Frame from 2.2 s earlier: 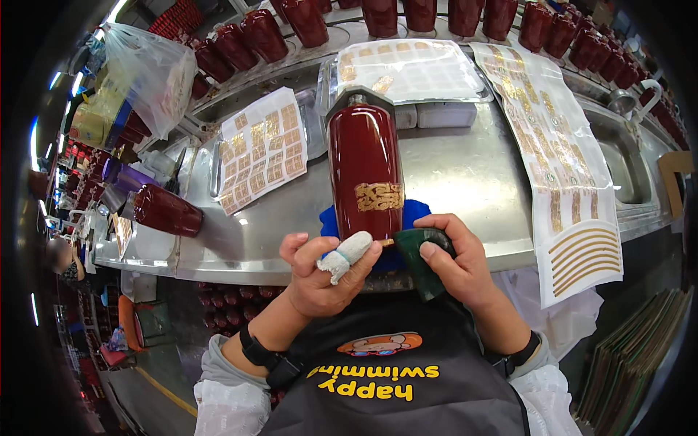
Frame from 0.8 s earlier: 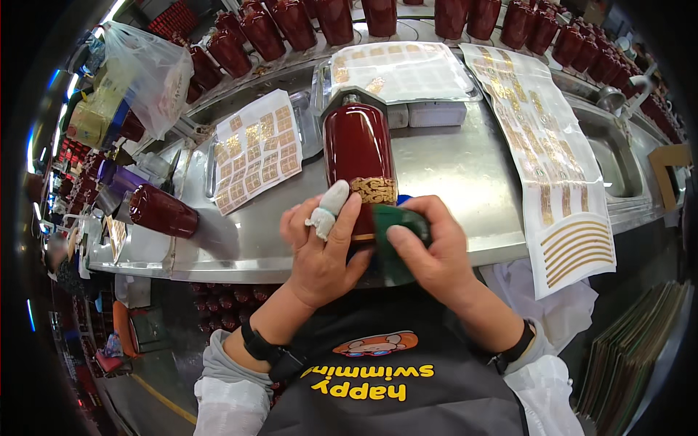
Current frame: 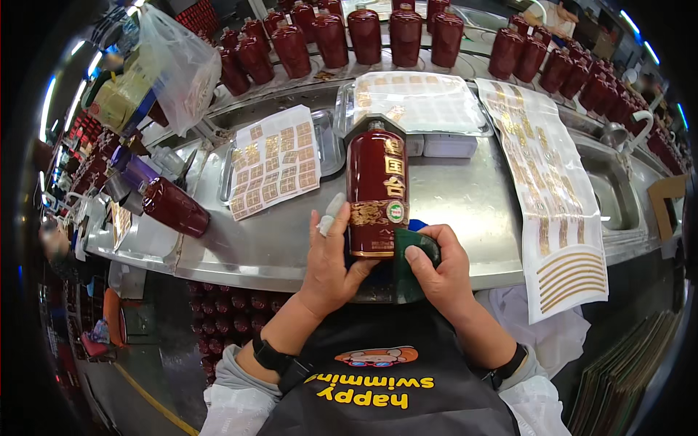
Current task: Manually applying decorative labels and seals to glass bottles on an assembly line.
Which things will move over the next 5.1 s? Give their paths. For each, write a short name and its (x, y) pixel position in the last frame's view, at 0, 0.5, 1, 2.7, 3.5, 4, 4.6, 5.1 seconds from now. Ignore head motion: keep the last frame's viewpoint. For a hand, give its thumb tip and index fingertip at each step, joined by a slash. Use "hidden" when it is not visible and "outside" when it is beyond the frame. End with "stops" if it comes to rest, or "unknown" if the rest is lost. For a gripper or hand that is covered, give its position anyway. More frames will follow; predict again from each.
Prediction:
green squeegee card: (412, 262) (418, 260) (439, 220) hidden hidden hidden (432, 162) (443, 165)
square gold four-character decal: hidden hidden hidden hidden hidden hidden (389, 169) (403, 174)
left hand: (383, 261)/(350, 202) (394, 258)/(364, 192) (395, 260)/(360, 195) (373, 274)/(340, 202) (256, 136)/(257, 130) (251, 127)/(245, 127) (373, 171)/(376, 166) (364, 237)/(346, 179)
right hand: (410, 251)/(418, 239) (413, 251)/(420, 239) (426, 205)/(430, 195) (486, 173)/(470, 154) (444, 121)/(424, 114) (461, 131)/(444, 117) (402, 167)/(408, 157) (546, 174)/(550, 174)

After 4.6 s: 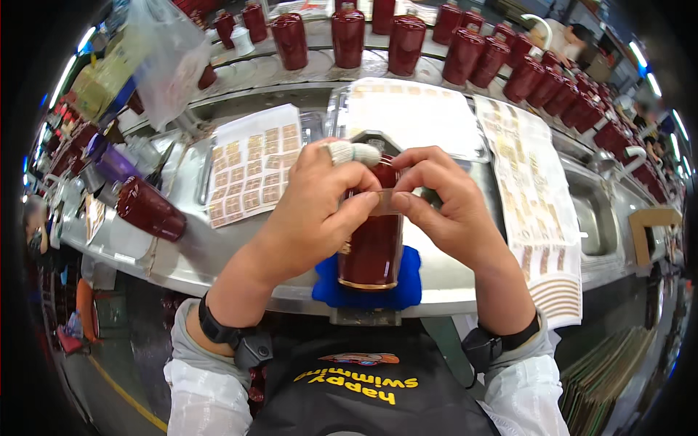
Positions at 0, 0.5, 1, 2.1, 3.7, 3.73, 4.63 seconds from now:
green squeegee card: (430, 197) (440, 201) (449, 204) hidden (400, 259) stops
square gold four-character decal: (384, 202) (397, 206) (409, 209) (376, 208) (375, 203) stops
left hand: (367, 203)/(370, 196) (351, 267)/(334, 202) (375, 292)/(333, 214) (366, 194)/(344, 160) (372, 202)/(345, 158) stops
right hand: (398, 200)/(404, 189) (528, 195)/(532, 195) (423, 205)/(431, 199) (388, 201)/(401, 201) (407, 239)/(404, 221) stops

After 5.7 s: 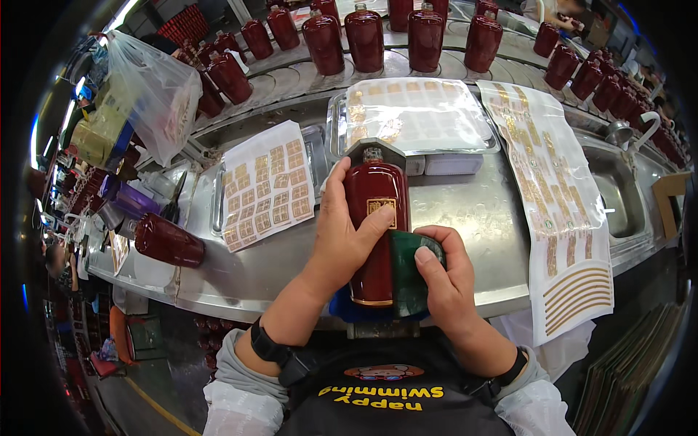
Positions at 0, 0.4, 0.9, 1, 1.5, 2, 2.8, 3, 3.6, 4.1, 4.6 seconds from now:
green squeegee card: (412, 270) (411, 268) (411, 265) (411, 264) (406, 234) (399, 198) (406, 238) (433, 197) (367, 203) (443, 259) (397, 263)
left hand: (387, 209)/(346, 163) (381, 205)/(349, 161) (383, 202)/(348, 158) (379, 201)/(348, 158) (373, 207)/(349, 164) (379, 214)/(348, 161) (389, 314)/(337, 225) (386, 315)/(338, 221) (330, 215)/(330, 167) (379, 260)/(383, 211) (336, 158)/(360, 164)
right hand: (420, 250)/(417, 233) (419, 247)/(416, 230) (418, 245)/(417, 227) (418, 244)/(417, 226) (430, 243)/(420, 201) (410, 185)/(409, 160) (406, 224)/(408, 213) (429, 187)/(434, 175) (369, 201)/(376, 187) (435, 266)/(437, 252) (394, 247)/(394, 231)

